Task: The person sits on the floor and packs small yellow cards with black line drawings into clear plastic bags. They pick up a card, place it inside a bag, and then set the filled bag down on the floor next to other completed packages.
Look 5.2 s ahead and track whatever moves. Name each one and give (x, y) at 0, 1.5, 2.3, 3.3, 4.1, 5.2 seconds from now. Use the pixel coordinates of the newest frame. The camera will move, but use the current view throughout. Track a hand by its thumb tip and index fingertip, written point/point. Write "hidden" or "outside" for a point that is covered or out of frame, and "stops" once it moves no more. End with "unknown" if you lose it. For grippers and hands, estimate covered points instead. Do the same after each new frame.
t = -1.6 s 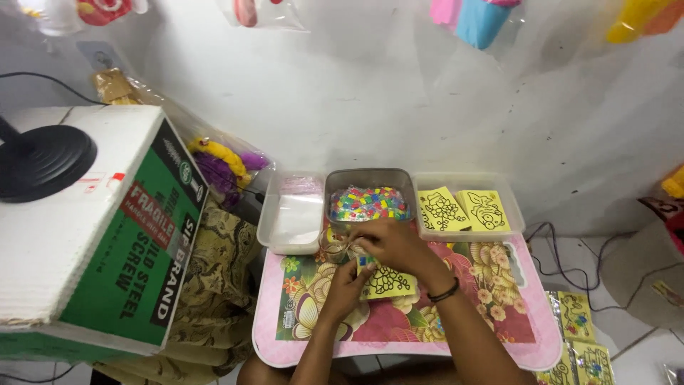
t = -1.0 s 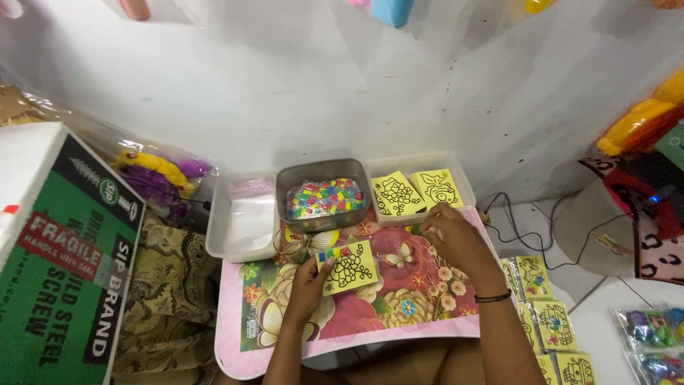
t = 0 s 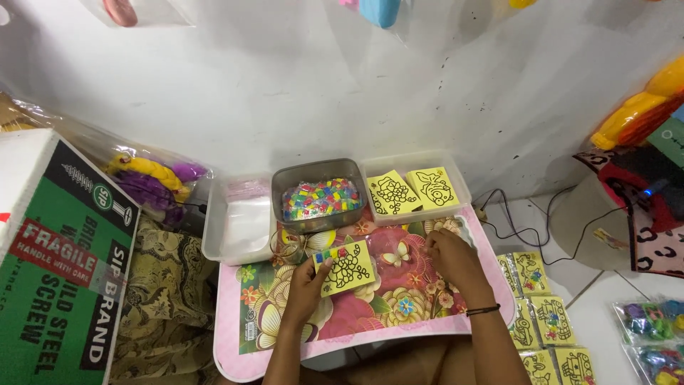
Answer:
bagged yellow grape card with colored packets: (346, 267) (345, 268) (345, 269) (344, 270) (342, 271) (364, 278)
left hand: (330, 262)/(337, 264) (330, 262)/(337, 264) (327, 263)/(335, 264) (337, 276)/(333, 263) (338, 278)/(331, 264) (331, 264)/(336, 252)
right hand: (435, 252)/(431, 254) (416, 247)/(416, 239) (399, 272)/(388, 261) (368, 273)/(367, 265) (393, 254)/(385, 232) (389, 259)/(409, 220)

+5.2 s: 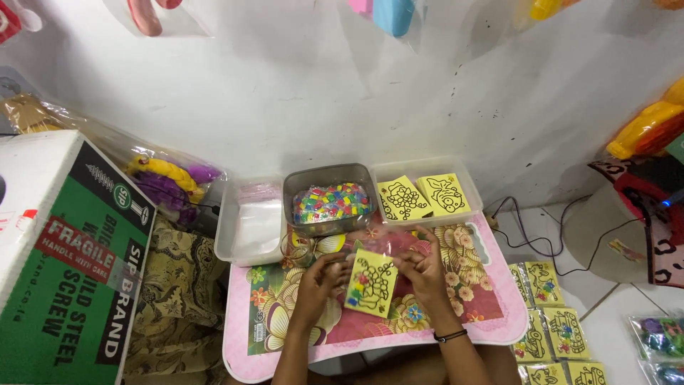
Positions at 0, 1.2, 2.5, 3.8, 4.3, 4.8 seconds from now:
left hand: (340, 268)/(345, 256) (343, 270)/(345, 259) (332, 267)/(330, 259) (373, 284)/(354, 240) (369, 275)/(350, 237) (367, 276)/(352, 237)
right hand: (397, 264)/(418, 226) (385, 272)/(384, 270) (387, 266)/(386, 266) (394, 260)/(394, 260) (387, 286)/(387, 238) (386, 276)/(396, 233)

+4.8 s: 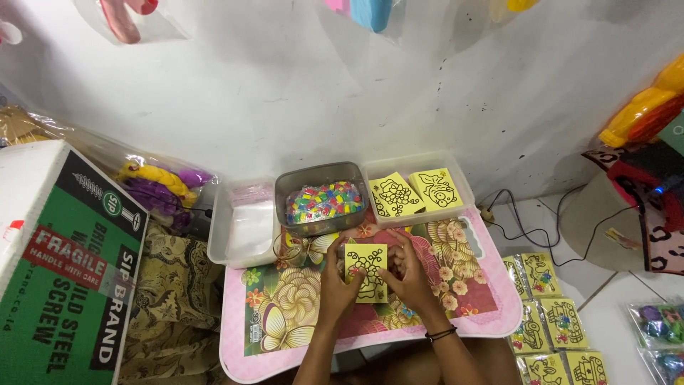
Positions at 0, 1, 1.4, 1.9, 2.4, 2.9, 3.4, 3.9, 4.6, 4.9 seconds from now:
bagged yellow grape card with colored packets: (367, 273) (370, 275) (368, 275) (366, 273) (363, 274) (368, 279) (367, 291) (371, 279) (379, 275) (435, 267)
left hand: (361, 274)/(345, 235) (356, 261)/(343, 238) (341, 263)/(336, 240) (355, 273)/(354, 259) (355, 271)/(354, 252) (357, 276)/(353, 256) (346, 270)/(342, 248) (337, 271)/(338, 248) (342, 273)/(340, 249) (335, 271)/(334, 251)
right hand: (380, 274)/(388, 231) (386, 270)/(393, 231) (383, 269)/(380, 248) (381, 268)/(373, 258) (369, 272)/(368, 250) (382, 266)/(383, 247) (381, 276)/(382, 258) (385, 264)/(381, 257) (390, 265)/(385, 252) (452, 260)/(451, 246)

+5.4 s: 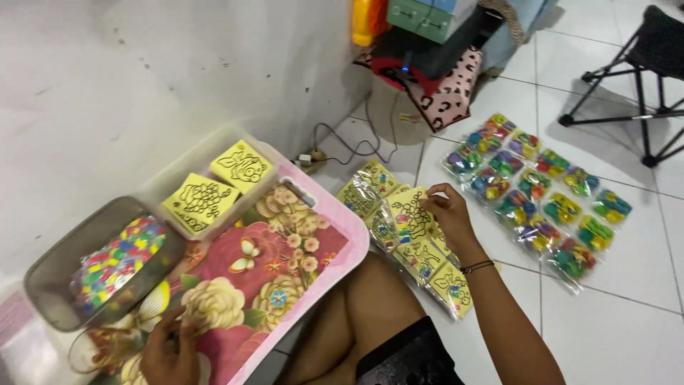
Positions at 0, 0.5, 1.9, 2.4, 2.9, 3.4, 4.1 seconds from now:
bagged yellow grape card with colored packets: (411, 213) (448, 241) (447, 276) (442, 274) hidden hidden hidden
left hand: (189, 327)/(183, 313) (181, 325)/(179, 317) (184, 322)/(182, 315) (185, 321)/(183, 314) (192, 324)/(187, 315) (188, 324)/(187, 313) (112, 363)/(108, 351)
right hand: (423, 204)/(427, 196) (456, 229)/(453, 224) (438, 286)/(442, 269) (440, 283)/(446, 274) (403, 232)/(403, 216) (236, 274)/(227, 271) (220, 287)/(219, 283)

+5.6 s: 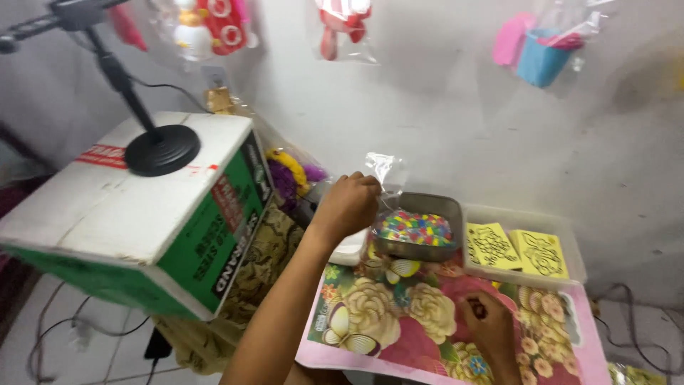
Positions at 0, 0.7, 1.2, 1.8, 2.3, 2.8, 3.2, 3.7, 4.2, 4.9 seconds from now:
clear plastic bag: (383, 180) (463, 324) (450, 305) (453, 300) (452, 296) (454, 299) (451, 306) (447, 298) (442, 290) (443, 299)
left hand: (368, 199)/(373, 202) (444, 333)/(444, 326) (432, 295)/(428, 270) (426, 292)/(427, 293) (426, 297)/(426, 295) (425, 297)/(428, 293) (424, 292)/(424, 298) (419, 285)/(424, 294) (413, 281)/(413, 294) (414, 286)/(415, 297)
right hand: (461, 304)/(463, 302) (464, 317)/(460, 311) (477, 307)/(476, 299) (486, 300)/(482, 302) (493, 305)/(474, 290) (471, 313)/(458, 293) (492, 306)/(460, 306) (480, 311)/(467, 289) (528, 267)/(527, 258) (494, 252)/(496, 241)

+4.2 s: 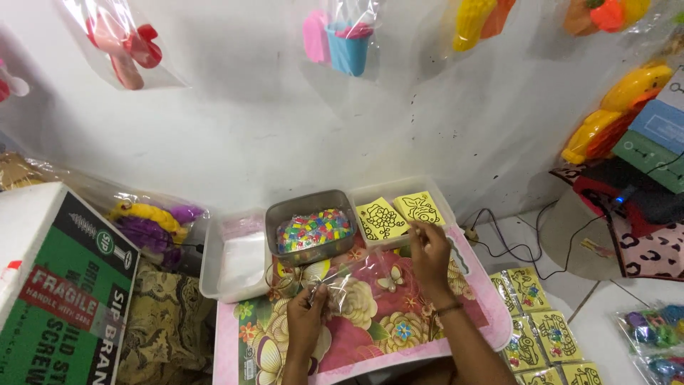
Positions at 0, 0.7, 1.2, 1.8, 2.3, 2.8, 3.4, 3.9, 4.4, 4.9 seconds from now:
yellow card with fish drawing: (419, 210) (419, 210) (408, 209) (414, 204) (416, 207) (420, 191) (417, 262) (410, 273) (404, 286) (396, 288)
left hand: (324, 287)/(329, 300) (327, 291)/(333, 301) (329, 292)/(334, 299) (330, 293)/(336, 298) (330, 293)/(336, 299) (329, 294)/(335, 296) (324, 288)/(329, 297) (324, 288)/(328, 298) (332, 291)/(334, 302) (343, 297)/(345, 299)
right hand: (410, 232)/(407, 224) (385, 226)/(384, 216) (412, 219)/(423, 211) (401, 214)/(411, 217) (417, 220)/(421, 220) (435, 191)/(428, 184) (430, 268)/(426, 245) (422, 272)/(421, 254) (413, 280)/(408, 263) (405, 282)/(403, 254)

